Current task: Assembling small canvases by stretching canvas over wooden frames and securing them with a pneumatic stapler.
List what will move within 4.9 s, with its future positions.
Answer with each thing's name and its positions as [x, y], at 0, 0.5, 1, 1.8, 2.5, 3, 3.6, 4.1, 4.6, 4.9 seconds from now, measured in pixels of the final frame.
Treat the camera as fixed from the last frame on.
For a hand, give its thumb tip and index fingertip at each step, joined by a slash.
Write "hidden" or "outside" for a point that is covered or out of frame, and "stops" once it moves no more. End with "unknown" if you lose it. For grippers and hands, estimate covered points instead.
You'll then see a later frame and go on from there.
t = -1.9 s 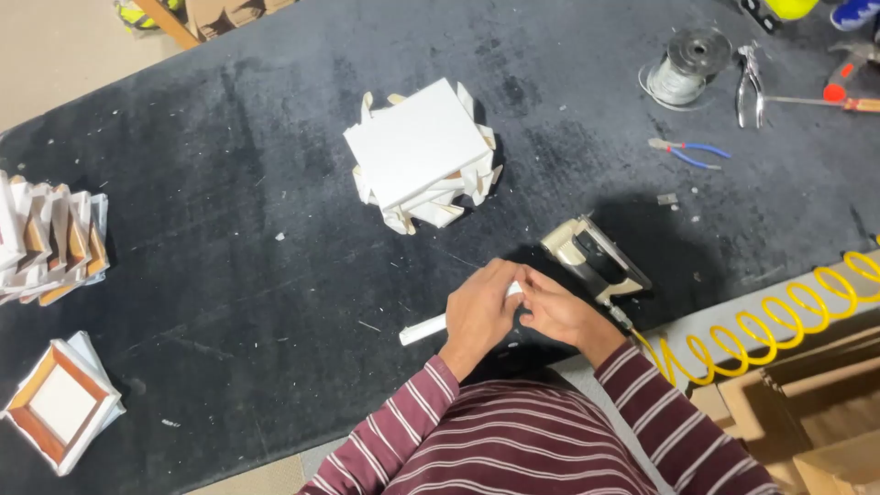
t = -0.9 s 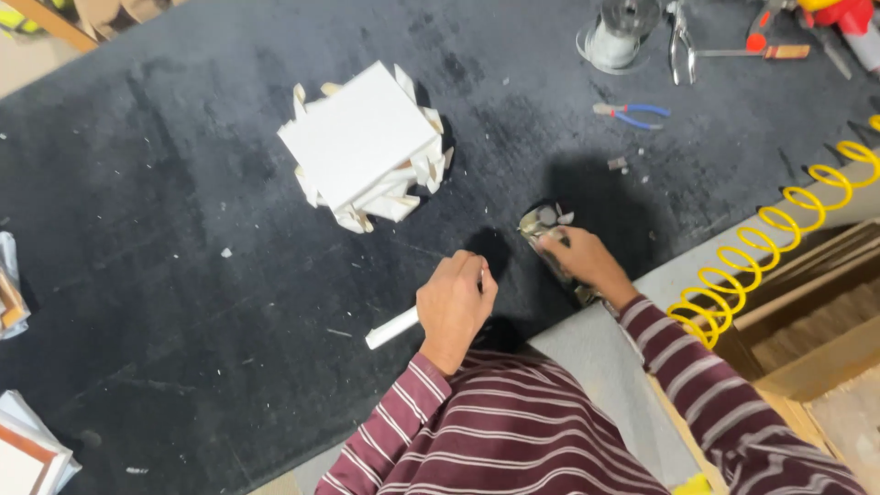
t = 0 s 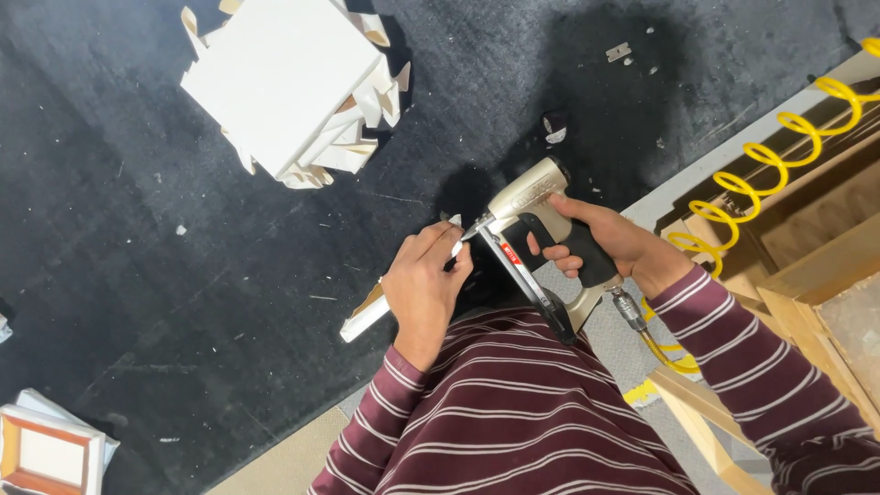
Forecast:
small white canvas on wooden frame: [381, 304] [380, 304] [378, 308] [396, 317] [380, 317] stops
pneumatic stapler: [545, 242] [540, 239] [539, 245] [555, 160] stops
left hand: [465, 240]/[460, 233] [468, 239]/[461, 233] [461, 254]/[454, 233] [424, 286]/[438, 283] [426, 284]/[440, 283] [432, 280]/[444, 279] [434, 276]/[444, 274] [429, 282]/[440, 282] [430, 280]/[439, 288] [432, 278]/[437, 290]
right hand: [547, 194]/[547, 242] [542, 191]/[530, 246] [542, 198]/[525, 253] [482, 222]/[477, 207] [442, 269]/[440, 270] [447, 268]/[452, 274] [445, 267]/[458, 274] [448, 269]/[447, 265] [444, 278]/[439, 274] [442, 286]/[433, 275]

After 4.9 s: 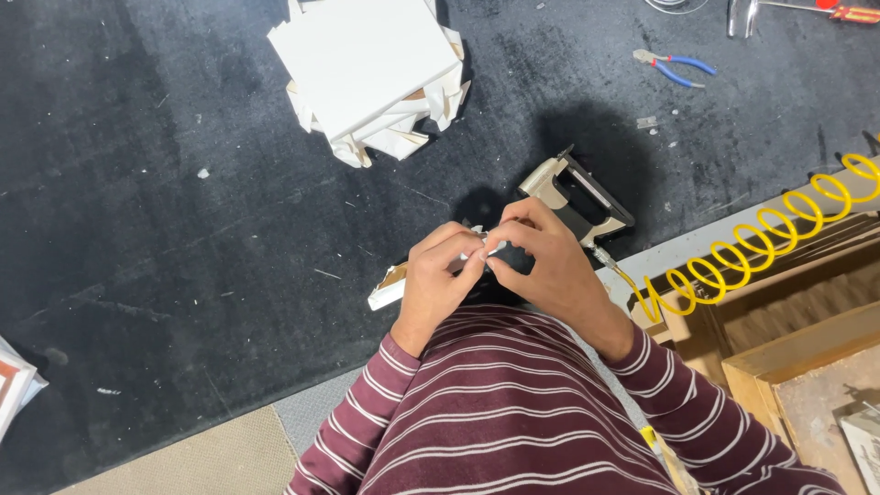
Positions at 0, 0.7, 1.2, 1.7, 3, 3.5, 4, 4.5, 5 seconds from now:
small white canvas on wooden frame: [426, 275] [422, 278] [419, 281] [421, 283] [428, 270] [483, 238] [428, 259] [414, 261] [425, 261]
left hand: [489, 246]/[488, 259] [492, 261]/[472, 275] [492, 266]/[477, 279] [495, 276]/[477, 281] [502, 255]/[495, 226] [440, 250]/[442, 231] [376, 287]/[373, 270] [502, 242]/[509, 219] [516, 238]/[516, 226]
right hand: [489, 260]/[487, 245] [493, 258]/[503, 266] [501, 260]/[499, 264] [495, 266]/[500, 276] [553, 244]/[563, 257] [594, 299]/[615, 316] [497, 238]/[500, 231] [498, 226]/[505, 218] [500, 230]/[498, 232]

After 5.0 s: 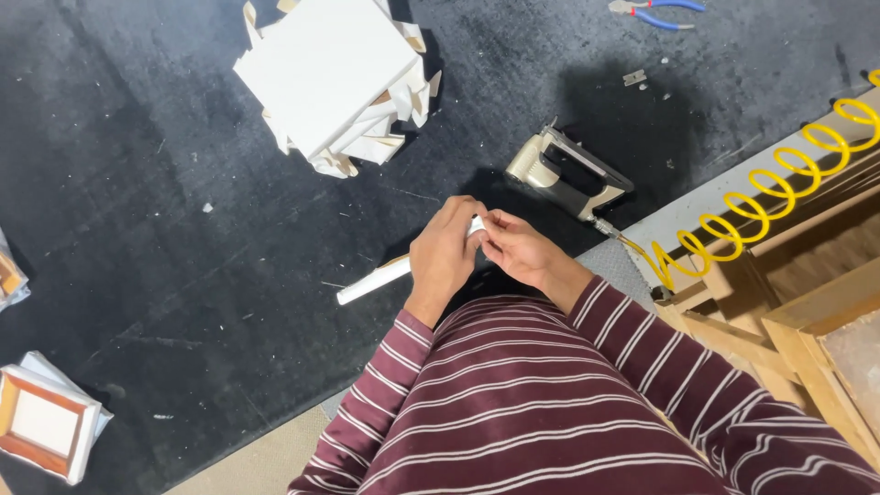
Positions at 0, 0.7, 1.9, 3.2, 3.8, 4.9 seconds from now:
small white canvas on wooden frame: [406, 264] [410, 270] [409, 261] [408, 268] [442, 251] [386, 273]
pneumatic stapler: [569, 173] [570, 172] [559, 242] [559, 250] [578, 170] [560, 186]
left hand: [488, 230]/[485, 217] [492, 225]/[488, 229] [492, 227]/[486, 222] [489, 240]/[475, 219] [383, 285]/[421, 259] [331, 310]/[363, 284]
right hand: [481, 221]/[480, 223] [553, 206]/[560, 165] [566, 205]/[571, 246] [565, 212]/[565, 254] [547, 183]/[572, 157] [431, 224]/[432, 222]

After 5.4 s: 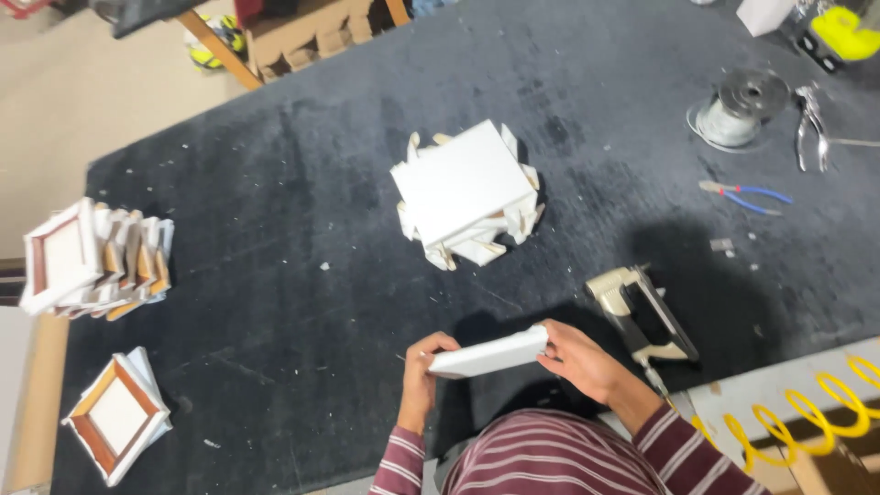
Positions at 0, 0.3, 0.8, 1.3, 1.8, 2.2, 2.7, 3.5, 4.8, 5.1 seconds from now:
small white canvas on wooden frame: [490, 355] [498, 353] [474, 358] [472, 356] [470, 365] [470, 361] [470, 351] [466, 352] [489, 342] [441, 356]
pneumatic stapler: [641, 318] [641, 318] [641, 318] [641, 318] [639, 314] [648, 353] [642, 375] [625, 368] [639, 301] [641, 299]
left hand: [426, 349]/[459, 356] [435, 350]/[445, 327] [550, 347]/[558, 337] [555, 350]/[554, 349] [554, 349]/[549, 358] [558, 350]/[558, 327] [562, 349]/[556, 329] [559, 341]/[564, 328] [486, 325]/[483, 319] [373, 362]/[390, 367]
right hand: [545, 326]/[540, 342] [566, 320]/[537, 329] [548, 330]/[528, 322] [553, 349]/[541, 334] [616, 335]/[637, 294] [654, 335]/[649, 346] [654, 357]/[652, 382] [641, 349]/[642, 374] [630, 316]/[647, 301] [613, 310]/[638, 285]

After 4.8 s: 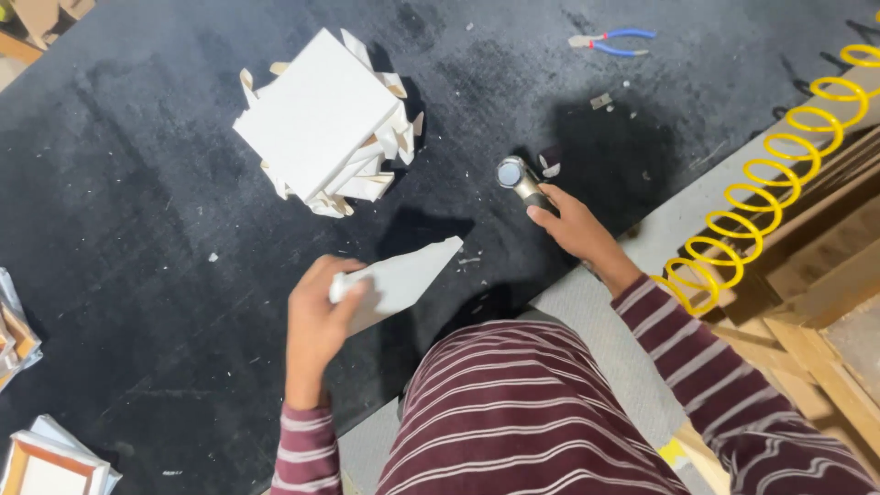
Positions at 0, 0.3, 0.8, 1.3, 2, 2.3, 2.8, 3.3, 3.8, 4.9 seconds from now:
small white canvas on wooden frame: [396, 282] [360, 311] [373, 314] [371, 355] outside [53, 493] outside [55, 483] stops
small white canvas with loose corner flaps: [316, 114] [316, 114] [316, 114] [316, 114] [316, 114] [316, 114] [316, 114] [316, 114] [327, 104] [359, 313]
left hand: [366, 275]/[366, 268] [277, 348]/[301, 345] [296, 379]/[303, 379] [304, 437]/[319, 415] outside outside outside [189, 491]/[188, 485] [250, 400]/[264, 393] [323, 346]/[295, 319]
right hand: [520, 210]/[536, 187] [512, 205]/[530, 172] [430, 261]/[421, 251] [393, 298]/[395, 291] [205, 411]/[213, 395] unknown

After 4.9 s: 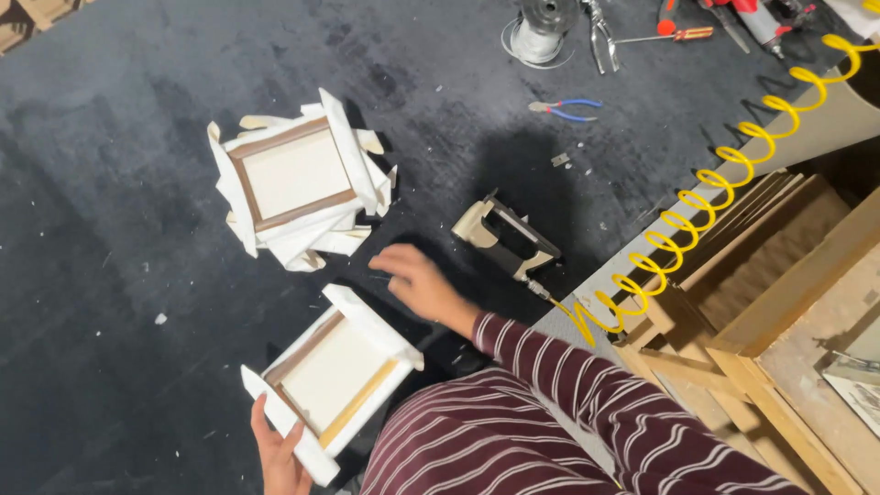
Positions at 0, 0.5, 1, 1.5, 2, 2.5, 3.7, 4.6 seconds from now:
small white canvas with loose corner flaps: [331, 377] [334, 362] [328, 370] [339, 384] [338, 378] [337, 386] [350, 388] [349, 386]
small razor blade: [560, 159] hidden hidden hidden [386, 304] [392, 295] [401, 318] [398, 314]
left hand: [300, 424]/[266, 395] [329, 412]/[323, 396] [372, 366]/[368, 363] [364, 369]/[362, 367] [361, 316]/[348, 318] [369, 311]/[368, 306] [394, 322]/[390, 322] [393, 320]/[390, 324]
right hand: [399, 280]/[375, 262] [557, 164]/[551, 142] [556, 166]/[559, 164] [504, 233]/[505, 230] [388, 304]/[388, 291] [394, 297]/[395, 289] [408, 320]/[403, 309] [406, 316]/[399, 308]

